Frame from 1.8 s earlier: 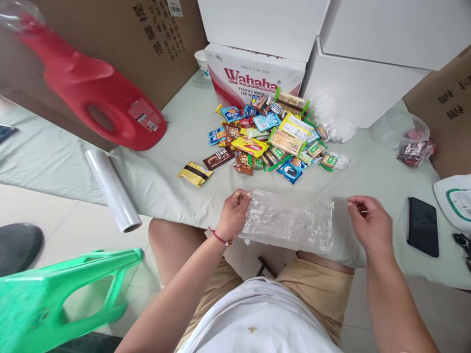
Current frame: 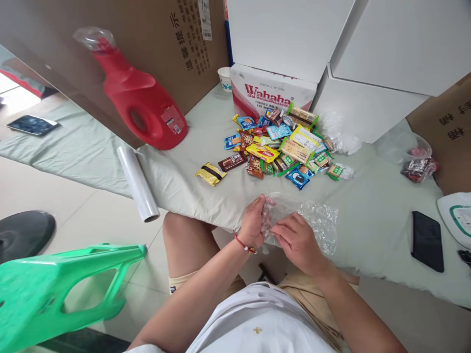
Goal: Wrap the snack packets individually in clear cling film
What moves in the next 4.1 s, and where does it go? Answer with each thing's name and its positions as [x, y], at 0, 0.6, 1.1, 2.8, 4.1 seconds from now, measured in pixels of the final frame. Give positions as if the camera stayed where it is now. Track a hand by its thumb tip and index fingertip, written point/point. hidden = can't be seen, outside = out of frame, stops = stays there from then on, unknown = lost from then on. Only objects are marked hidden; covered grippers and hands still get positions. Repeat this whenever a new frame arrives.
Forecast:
clear cling film sheet: [298, 224] [296, 223] [293, 226] [271, 237] [299, 218]
left hand: [266, 191]/[271, 203] [270, 197]/[273, 208] [278, 205]/[275, 213] [217, 193]/[208, 190] [266, 202]/[270, 184]
right hand: [276, 233]/[269, 230] [292, 226]/[290, 231] [297, 213]/[298, 219] [306, 207]/[307, 213] [326, 193]/[323, 185]

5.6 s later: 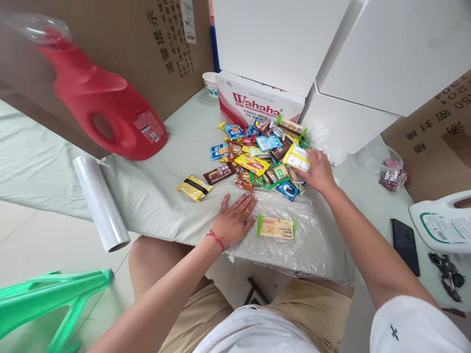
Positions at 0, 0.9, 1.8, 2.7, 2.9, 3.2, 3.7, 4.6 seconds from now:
clear cling film sheet: [286, 240] [282, 236] [285, 244] [277, 245] [277, 245] [277, 245] [283, 242] [280, 245]
green-edged cracker packet with brown stripe: [291, 127] [292, 126] [276, 230] stops
yellow and white snack packet: [297, 158] [269, 185] stops
left hand: [255, 216]/[259, 199] [255, 216]/[259, 199] [254, 215]/[260, 199] [254, 215]/[260, 198] [255, 216]/[259, 199] [254, 216]/[259, 199] [254, 206]/[239, 181] [247, 226]/[265, 217]
right hand: [295, 170]/[304, 150] [301, 135]/[306, 129] [287, 224]/[288, 206] [274, 241]/[270, 221] [272, 241]/[268, 223] [272, 223]/[272, 205] [288, 197]/[285, 199] [298, 240]/[290, 239]

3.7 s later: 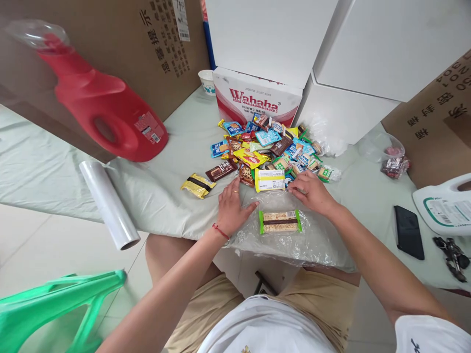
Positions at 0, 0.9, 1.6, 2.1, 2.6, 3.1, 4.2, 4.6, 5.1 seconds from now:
clear cling film sheet: [287, 232] [284, 236] [286, 229] [280, 234] [278, 237] [278, 237] [276, 236] stops
left hand: [257, 199]/[241, 176] [251, 219]/[269, 209] [280, 263]/[308, 262] [243, 234]/[235, 255] [241, 229]/[238, 228] [278, 250]/[284, 251] [265, 248]/[265, 227] [247, 256]/[255, 254] [269, 246]/[285, 243]
right hand: [291, 189]/[287, 191] [302, 229]/[294, 229] [301, 240]/[290, 236] [300, 241]/[282, 234] [304, 242]/[283, 236] [301, 239]/[282, 237] [299, 238]/[282, 237] [301, 240]/[284, 242] [303, 249]/[293, 245]

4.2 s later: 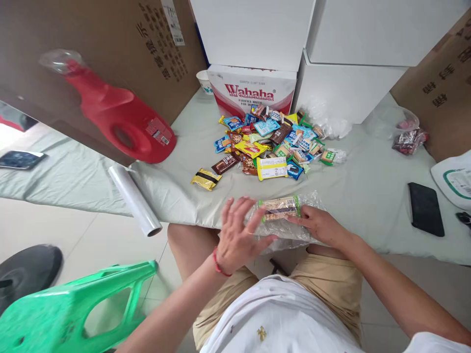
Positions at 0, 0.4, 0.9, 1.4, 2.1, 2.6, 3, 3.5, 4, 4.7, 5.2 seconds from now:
clear cling film sheet: [281, 221] [280, 223] [280, 222] [286, 216] [268, 210] [267, 202] [282, 195] [287, 195] [286, 196] [264, 202] [263, 204]
green-edged cracker packet with brown stripe: [279, 209] [280, 210] [280, 208] [279, 204] [272, 202] [273, 200] [279, 196] [281, 197] [280, 197] [265, 201] [266, 201]
left hand: [267, 228]/[264, 208] [252, 237]/[260, 236] [272, 227]/[287, 224] [275, 223]/[284, 220] [271, 224]/[269, 215] [231, 205]/[226, 194] [277, 206]/[284, 192] [277, 209]/[285, 196] [278, 210]/[286, 197] [248, 202]/[251, 190] [245, 212]/[242, 213]
right hand: [304, 221]/[287, 220] [305, 222]/[289, 225] [306, 229]/[296, 226] [305, 235]/[296, 234] [284, 194]/[281, 197] [282, 188]/[282, 188] [295, 175]/[296, 177] [308, 170]/[308, 178] [300, 182]/[306, 187] [276, 199]/[271, 192] [267, 214]/[265, 197]

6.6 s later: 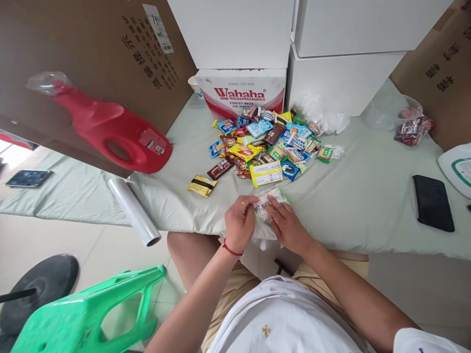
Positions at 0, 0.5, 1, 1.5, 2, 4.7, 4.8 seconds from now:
clear cling film sheet: [268, 205] [273, 201] [265, 202] [267, 204] [266, 204] [415, 109] [415, 109]
green-edged cracker packet with brown stripe: [269, 204] [273, 201] [265, 202] [267, 204] [266, 204] [415, 109] [415, 109]
left hand: [253, 202]/[260, 199] [273, 211]/[270, 194] [274, 210]/[262, 193] [273, 215]/[267, 189] [272, 213]/[266, 191] [243, 214]/[235, 225] [241, 216]/[234, 225]
right hand: [273, 220]/[262, 204] [284, 232]/[274, 225] [277, 213]/[265, 199] [269, 211]/[260, 195] [271, 214]/[264, 194] [358, 129]/[354, 125] [352, 128]/[351, 119]

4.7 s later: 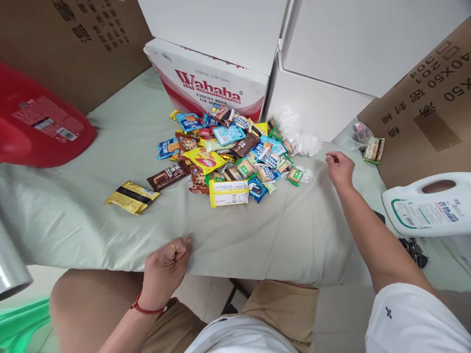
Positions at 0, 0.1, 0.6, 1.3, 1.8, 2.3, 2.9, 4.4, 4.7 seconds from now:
clear cling film strip: [309, 146] [311, 148] [314, 177] [255, 218] [257, 212] [243, 222] [240, 223] [257, 243] [268, 242]
left hand: [188, 246]/[172, 265] [186, 249]/[170, 265] [195, 249]/[190, 254] [234, 222]/[233, 229] [236, 233]/[227, 236] [254, 229]/[244, 235] [253, 234]/[247, 234] [254, 271]/[250, 244] [266, 245]/[267, 249]
right hand: [328, 158]/[324, 153] [323, 156]/[323, 147] [318, 174]/[321, 180] [268, 229]/[270, 198] [276, 211]/[272, 213] [265, 224]/[258, 222] [267, 225]/[262, 223] [287, 221]/[289, 225] [292, 219]/[293, 223]

